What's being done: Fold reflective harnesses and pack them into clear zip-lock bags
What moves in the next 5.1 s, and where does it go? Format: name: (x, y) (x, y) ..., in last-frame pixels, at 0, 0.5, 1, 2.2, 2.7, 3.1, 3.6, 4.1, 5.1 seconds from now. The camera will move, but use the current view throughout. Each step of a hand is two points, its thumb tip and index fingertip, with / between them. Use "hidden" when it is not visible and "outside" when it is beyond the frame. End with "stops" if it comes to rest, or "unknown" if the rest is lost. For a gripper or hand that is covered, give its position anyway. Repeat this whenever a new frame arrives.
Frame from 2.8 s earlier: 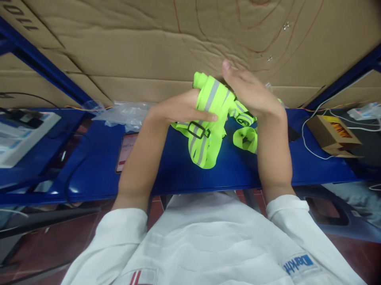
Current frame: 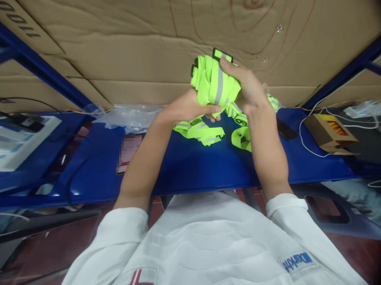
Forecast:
neon yellow reflective harness: (214, 82) (207, 79) (197, 66) (225, 75) (222, 81) (224, 87) (225, 89) hidden hidden
clear zip-lock bag: hidden hidden hidden (182, 116) (185, 119) (195, 93) (197, 90) (183, 98) (177, 108)
left hand: (228, 112)/(221, 108) (221, 104)/(193, 37) (221, 89)/(191, 27) (190, 130)/(188, 122) (199, 128)/(193, 101) (206, 113)/(201, 74) (212, 106)/(205, 65) (217, 122)/(221, 76) (224, 124)/(225, 78)

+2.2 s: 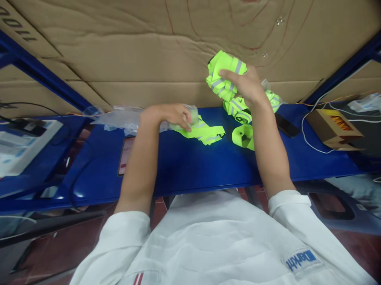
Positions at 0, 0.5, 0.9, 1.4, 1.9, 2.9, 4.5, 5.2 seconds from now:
neon yellow reflective harness: (224, 73) (222, 79) (224, 85) (225, 87) hidden hidden hidden (184, 95)
clear zip-lock bag: (182, 116) (185, 119) (195, 92) (197, 89) (182, 98) (177, 108) (163, 104) (161, 98)
left hand: (190, 129)/(188, 122) (200, 127)/(192, 100) (206, 112)/(200, 72) (212, 105)/(203, 63) (217, 121)/(220, 73) (224, 123)/(225, 75) (215, 114)/(219, 59) (214, 114)/(219, 53)
right hand: (219, 72)/(218, 69) (216, 78)/(217, 75) (218, 81)/(220, 80) (220, 79)/(221, 77) unknown

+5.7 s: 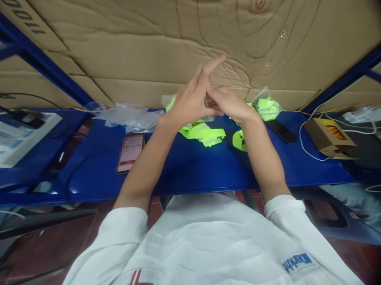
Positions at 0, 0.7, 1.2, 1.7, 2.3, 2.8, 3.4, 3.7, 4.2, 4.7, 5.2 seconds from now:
neon yellow reflective harness: (174, 104) (198, 103) (212, 118) (205, 118) (205, 118) (207, 119) (209, 122) (211, 124) (213, 124) (214, 124) (212, 118)
clear zip-lock bag: (171, 103) (198, 96) (213, 113) (207, 115) (206, 115) (209, 116) (209, 120) (211, 122) (213, 122) (214, 123) (212, 115)
left hand: (224, 115)/(229, 58) (211, 82)/(200, 83) (213, 92)/(209, 92) (205, 98)/(205, 100) (203, 99)/(204, 99) (206, 100)/(206, 100) (210, 102)/(210, 103) (212, 102)/(213, 104) (209, 102)/(206, 104) (214, 104)/(211, 105) (207, 97)/(206, 95)
right hand: (200, 76)/(206, 104) (206, 93)/(218, 83) (225, 90)/(230, 88) (223, 101)/(223, 100) (225, 104)/(227, 102) (222, 106)/(225, 102) (217, 107)/(221, 104) (215, 109)/(218, 105) (212, 109)/(219, 105) (209, 106)/(215, 105) (223, 104)/(221, 103)

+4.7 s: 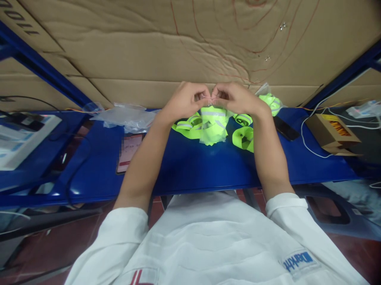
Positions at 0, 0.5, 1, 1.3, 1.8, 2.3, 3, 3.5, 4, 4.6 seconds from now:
neon yellow reflective harness: (213, 123) (210, 117) (280, 80) (276, 107) (270, 111) stops
clear zip-lock bag: (213, 122) (211, 114) (281, 76) (275, 104) (270, 107) stops
neon yellow reflective harness: (189, 128) (189, 128) (189, 128) (189, 128) (189, 128) (201, 127) (182, 68) (188, 98) (197, 80) (197, 95)
left hand: (213, 103)/(210, 104) (205, 96)/(205, 94) (166, 103)/(159, 98) (147, 109)/(144, 100) unknown
right hand: (207, 105)/(214, 104) (222, 102)/(220, 102) (308, 71)/(305, 67) (298, 93)/(292, 90) unknown

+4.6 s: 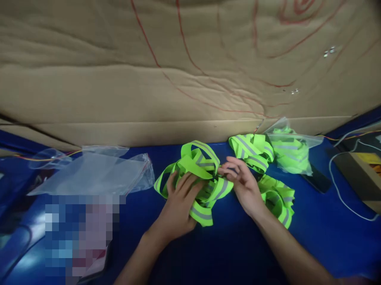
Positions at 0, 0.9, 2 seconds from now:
neon yellow reflective harness: (195, 179) (187, 174) (186, 170)
right hand: (227, 173)/(228, 159) (215, 191)/(216, 172) (208, 206)/(204, 183)

